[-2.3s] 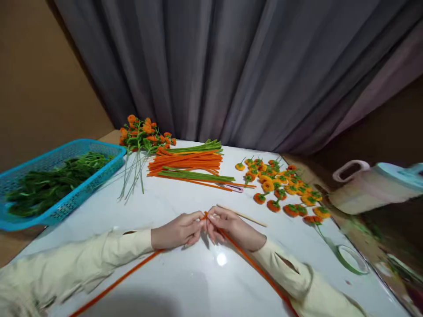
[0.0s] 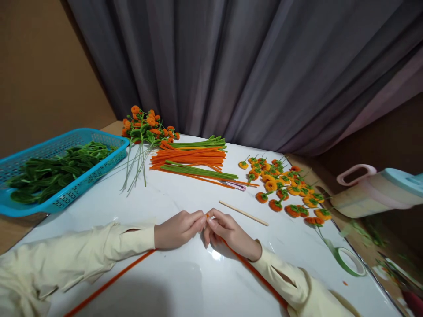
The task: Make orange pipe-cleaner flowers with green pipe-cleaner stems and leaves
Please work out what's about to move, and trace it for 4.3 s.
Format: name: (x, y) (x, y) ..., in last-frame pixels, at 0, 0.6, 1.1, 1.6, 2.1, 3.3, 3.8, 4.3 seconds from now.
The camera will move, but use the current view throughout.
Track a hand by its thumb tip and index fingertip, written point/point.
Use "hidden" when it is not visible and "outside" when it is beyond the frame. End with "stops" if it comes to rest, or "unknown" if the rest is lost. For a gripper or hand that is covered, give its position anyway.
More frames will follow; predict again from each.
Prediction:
right hand: (208, 218)/(206, 229) (207, 221)/(208, 234) (210, 228)/(207, 234) (208, 217)/(202, 223) (208, 219)/(199, 213) (208, 224)/(199, 211) (204, 214)/(203, 225) (206, 213)/(204, 223)

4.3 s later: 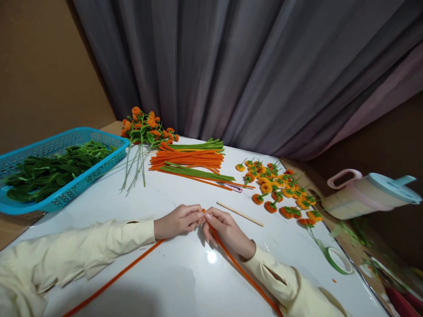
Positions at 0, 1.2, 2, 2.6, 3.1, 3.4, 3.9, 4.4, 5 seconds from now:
left hand: (206, 213)/(197, 224) (202, 216)/(198, 227) (202, 216)/(199, 227) (202, 215)/(197, 225) (204, 215)/(195, 225) (205, 206)/(202, 212) (210, 206)/(197, 224) (210, 213)/(199, 222) (207, 218)/(199, 230)
right hand: (206, 213)/(203, 223) (205, 214)/(202, 226) (205, 215)/(203, 225) (206, 215)/(203, 225) (206, 216)/(201, 226) (207, 210)/(204, 220) (207, 210)/(205, 224) (205, 217)/(210, 229) (204, 222)/(208, 232)

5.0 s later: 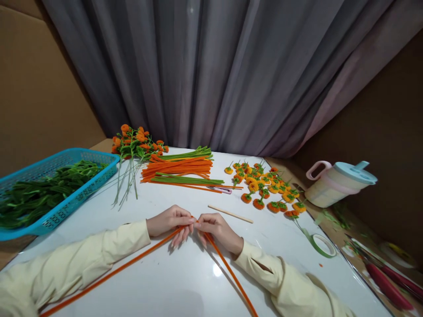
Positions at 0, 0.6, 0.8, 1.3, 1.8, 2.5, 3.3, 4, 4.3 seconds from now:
long orange pipe cleaner: (196, 220) (194, 218) (193, 218) (193, 219) (195, 221) (193, 214) hidden hidden (201, 198)

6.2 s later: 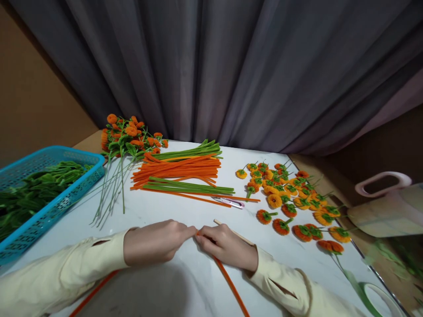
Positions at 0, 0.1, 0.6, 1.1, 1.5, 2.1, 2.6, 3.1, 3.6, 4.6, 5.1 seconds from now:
long orange pipe cleaner: (198, 232) (197, 233) (199, 229) (200, 228) (198, 235) (198, 234) (199, 247) (197, 255) (196, 256) (195, 262) (197, 265)
left hand: (175, 240)/(188, 246) (178, 239)/(186, 247) (185, 234)/(194, 238) (175, 237)/(194, 240) (171, 238)/(193, 245) (200, 231)/(192, 244) (197, 245)/(194, 255) (195, 253)/(194, 262) (196, 254)/(194, 262) (196, 260)/(192, 265) (196, 264)/(195, 273)
right hand: (198, 237)/(201, 248) (198, 239)/(199, 247) (197, 232)/(201, 246) (198, 233)/(205, 246) (200, 240)/(203, 251) (197, 239)/(199, 248) (200, 251)/(196, 258) (200, 252)/(198, 262) (201, 254)/(198, 262) (197, 265)/(195, 271) (201, 271)/(196, 275)

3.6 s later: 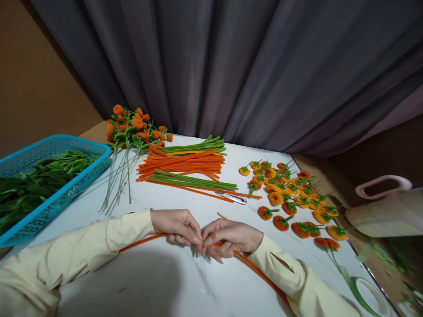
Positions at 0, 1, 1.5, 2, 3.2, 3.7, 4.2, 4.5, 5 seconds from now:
long orange pipe cleaner: (202, 246) (201, 251) (202, 254) (198, 267) (199, 268) (200, 270) (194, 267) (199, 261) (195, 264)
left hand: (202, 244)/(200, 251) (202, 249)/(197, 254) (202, 253)/(200, 261) (200, 266)/(195, 268) (192, 275)/(193, 265) (196, 271)/(192, 261) (196, 268)/(189, 261) (196, 265)/(187, 261) (195, 266)/(182, 263)
right hand: (206, 244)/(204, 251) (203, 253)/(201, 259) (207, 259)/(201, 263) (199, 277)/(197, 279) (199, 296)/(213, 287) (193, 296)/(211, 294) (188, 280)/(208, 291) (190, 284)/(203, 291) (192, 281)/(206, 289)

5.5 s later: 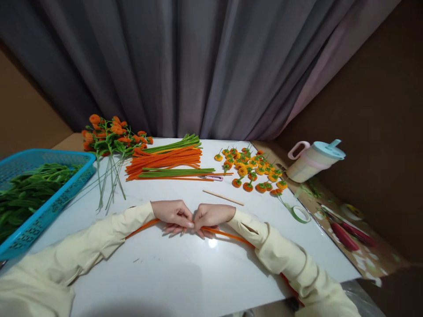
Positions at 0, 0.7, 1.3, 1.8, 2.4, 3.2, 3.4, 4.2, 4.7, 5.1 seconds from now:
long orange pipe cleaner: (195, 227) (191, 250) (177, 194) (173, 193) (173, 192) (170, 180) (177, 178) (172, 187) (185, 174) (175, 178)
thin wooden stick: (223, 197) (223, 197) (221, 194) (208, 218) (207, 224) (206, 218) (207, 216) (209, 227) (206, 220) (216, 215)
left hand: (195, 227)/(185, 235) (194, 266)/(174, 278) (189, 205)/(182, 206) (181, 185)/(176, 197) (197, 225)/(188, 223) (193, 221)/(184, 230) (193, 220)/(189, 223) (193, 232)/(184, 234) (191, 225)/(191, 231) (190, 217)/(181, 231)
right hand: (194, 231)/(202, 242) (247, 172)/(257, 174) (216, 198)/(213, 193) (198, 224)/(197, 228) (192, 238)/(191, 242) (194, 225)/(197, 230) (194, 223)/(198, 224) (191, 246)/(190, 242) (190, 230)/(189, 236) (201, 226)/(187, 219)

